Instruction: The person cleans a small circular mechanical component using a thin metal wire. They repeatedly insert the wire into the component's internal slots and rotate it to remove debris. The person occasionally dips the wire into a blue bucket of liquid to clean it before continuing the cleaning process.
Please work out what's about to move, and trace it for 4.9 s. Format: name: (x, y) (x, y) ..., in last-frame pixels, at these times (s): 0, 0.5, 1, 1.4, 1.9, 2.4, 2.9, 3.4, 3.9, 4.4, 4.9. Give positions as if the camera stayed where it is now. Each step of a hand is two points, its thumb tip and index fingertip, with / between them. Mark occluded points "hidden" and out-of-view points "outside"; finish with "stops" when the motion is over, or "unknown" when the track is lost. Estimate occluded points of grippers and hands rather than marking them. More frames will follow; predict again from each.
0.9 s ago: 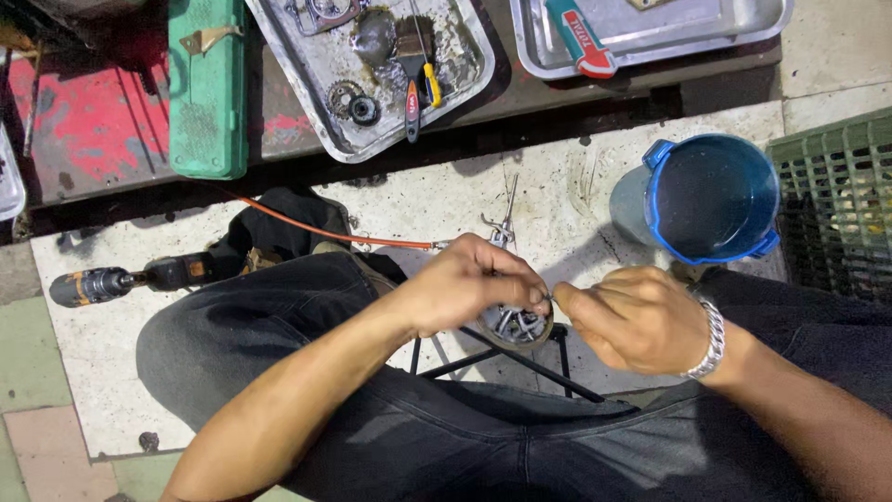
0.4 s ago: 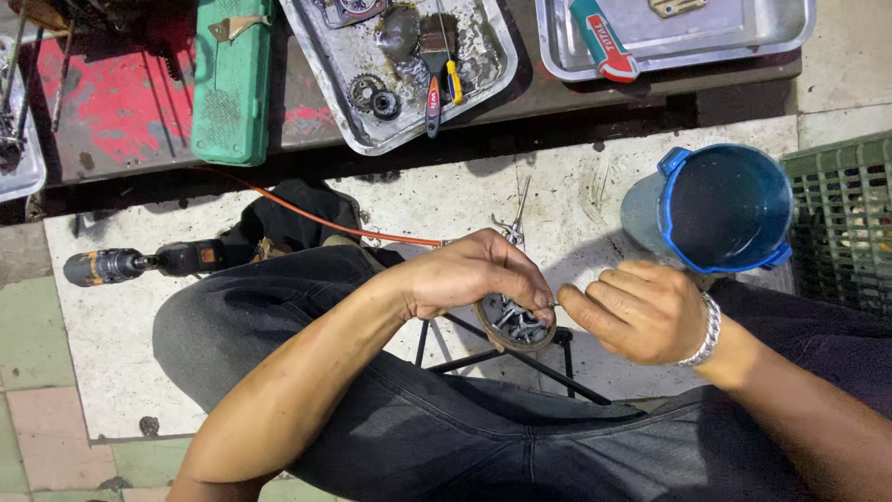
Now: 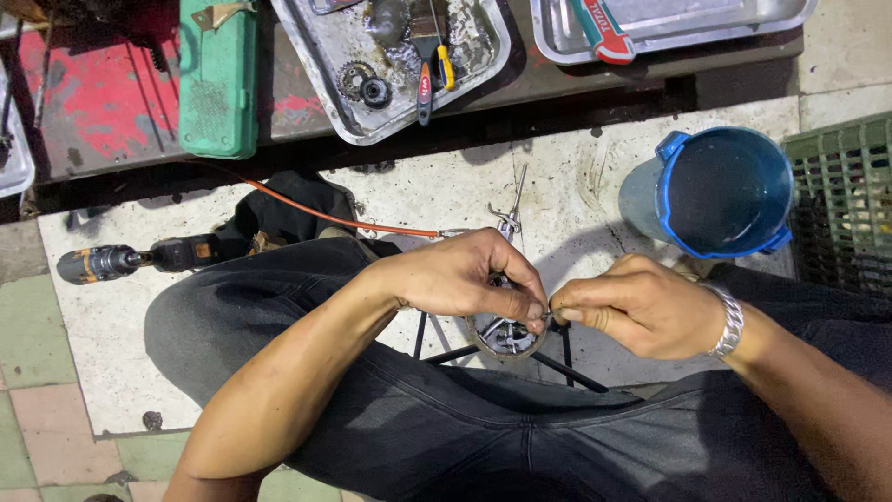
round metal engine cover: (507, 323) (521, 311) (515, 268) (522, 261) (515, 277) (513, 279) (516, 278) (510, 296) (521, 248) (542, 234) (551, 221)
thin metal wire: (549, 314) (567, 290) (556, 270) (558, 273) (557, 269) (556, 270) (558, 280) (547, 280) (568, 242) (580, 232) (576, 228)
left hand: (531, 321)/(544, 322) (545, 293)/(558, 298) (535, 285)/(541, 265) (536, 282)/(544, 266) (532, 275)/(540, 263) (531, 282)/(539, 272) (533, 294)/(545, 279) (529, 275)/(539, 278) (544, 262)/(546, 193) (556, 254)/(560, 202) (547, 244)/(557, 191)
right hand: (570, 321)/(556, 316) (600, 283)/(580, 270) (574, 282)/(567, 280) (585, 269)/(575, 302) (576, 288)/(569, 270) (574, 278)/(566, 298) (586, 275)/(584, 310) (575, 298)/(561, 276) (581, 257)/(583, 237) (587, 246)/(596, 232) (580, 238)/(590, 229)

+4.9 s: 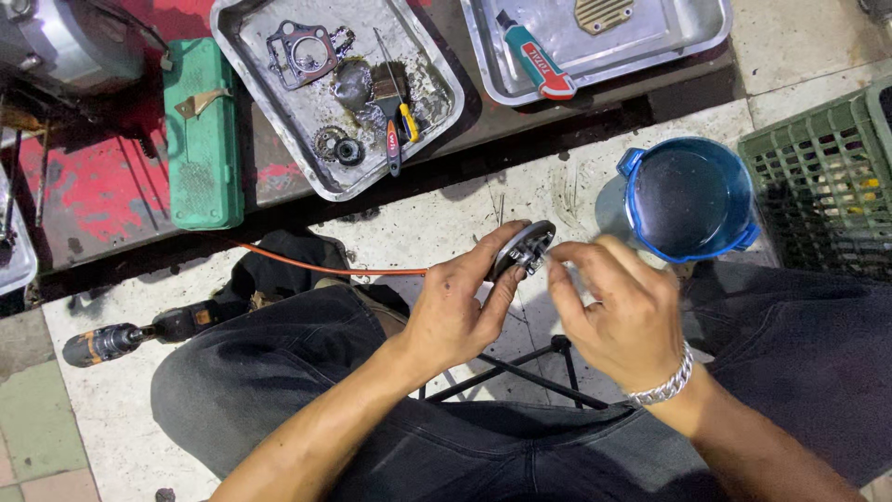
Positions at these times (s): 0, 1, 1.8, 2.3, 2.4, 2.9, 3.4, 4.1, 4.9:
left hand: (521, 273)/(522, 223) (518, 279)/(525, 228) (515, 277)/(515, 225) (517, 278)/(517, 224) (517, 279)/(516, 223) (516, 267)/(514, 209) (511, 259)/(506, 199) stops
right hand: (550, 264)/(558, 254) (569, 262)/(559, 246) (561, 261)/(551, 244) (559, 262)/(552, 249) (570, 260)/(561, 246) (555, 265)/(552, 254) (553, 268)/(554, 256) (555, 274)/(555, 264) (547, 265)/(558, 262)

